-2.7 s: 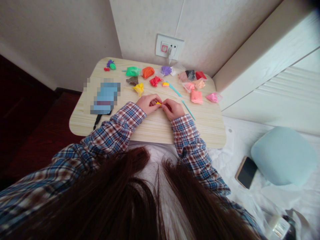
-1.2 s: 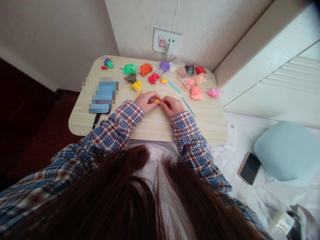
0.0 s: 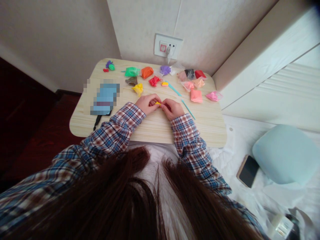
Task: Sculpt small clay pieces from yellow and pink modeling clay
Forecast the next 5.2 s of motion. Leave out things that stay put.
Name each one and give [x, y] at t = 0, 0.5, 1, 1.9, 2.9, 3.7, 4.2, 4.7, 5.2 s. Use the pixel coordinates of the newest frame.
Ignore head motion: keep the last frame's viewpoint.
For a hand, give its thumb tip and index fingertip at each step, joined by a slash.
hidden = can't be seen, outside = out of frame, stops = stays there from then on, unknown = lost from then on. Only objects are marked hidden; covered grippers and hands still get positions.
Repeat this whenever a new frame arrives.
small yellow clay piece: [158, 103] [157, 103] [158, 103] [159, 103] [158, 105] [156, 105] [127, 94] [148, 101] [150, 104]
left hand: [161, 105]/[160, 103] [161, 104]/[160, 103] [161, 105]/[160, 103] [162, 104]/[162, 99] [162, 106]/[162, 105] [160, 104]/[159, 104] [131, 91]/[130, 92] [152, 100]/[152, 101] [156, 104]/[154, 104]
right hand: [159, 105]/[161, 108] [159, 105]/[161, 107] [158, 105]/[161, 107] [159, 105]/[162, 107] [158, 107]/[161, 110] [161, 108]/[160, 112] [165, 104]/[163, 110] [164, 100]/[164, 103] [166, 101]/[168, 104]

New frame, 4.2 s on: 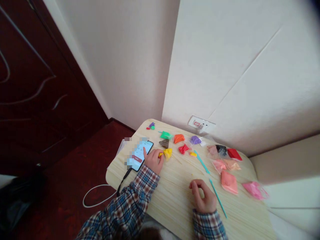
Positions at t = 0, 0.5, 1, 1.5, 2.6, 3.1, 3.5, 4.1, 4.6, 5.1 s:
small yellow clay piece: [161, 155] [178, 173] [178, 175] [177, 173] [179, 175] stops
left hand: [165, 154]/[163, 153] [183, 176]/[182, 174] [185, 179]/[182, 175] [183, 177]/[181, 173] [184, 179]/[182, 175] stops
right hand: [194, 183]/[191, 188] [194, 178]/[193, 177] [196, 176]/[196, 178] [191, 175]/[193, 177] [186, 175]/[189, 175] [184, 177]/[186, 177] [184, 170]/[187, 172] stops

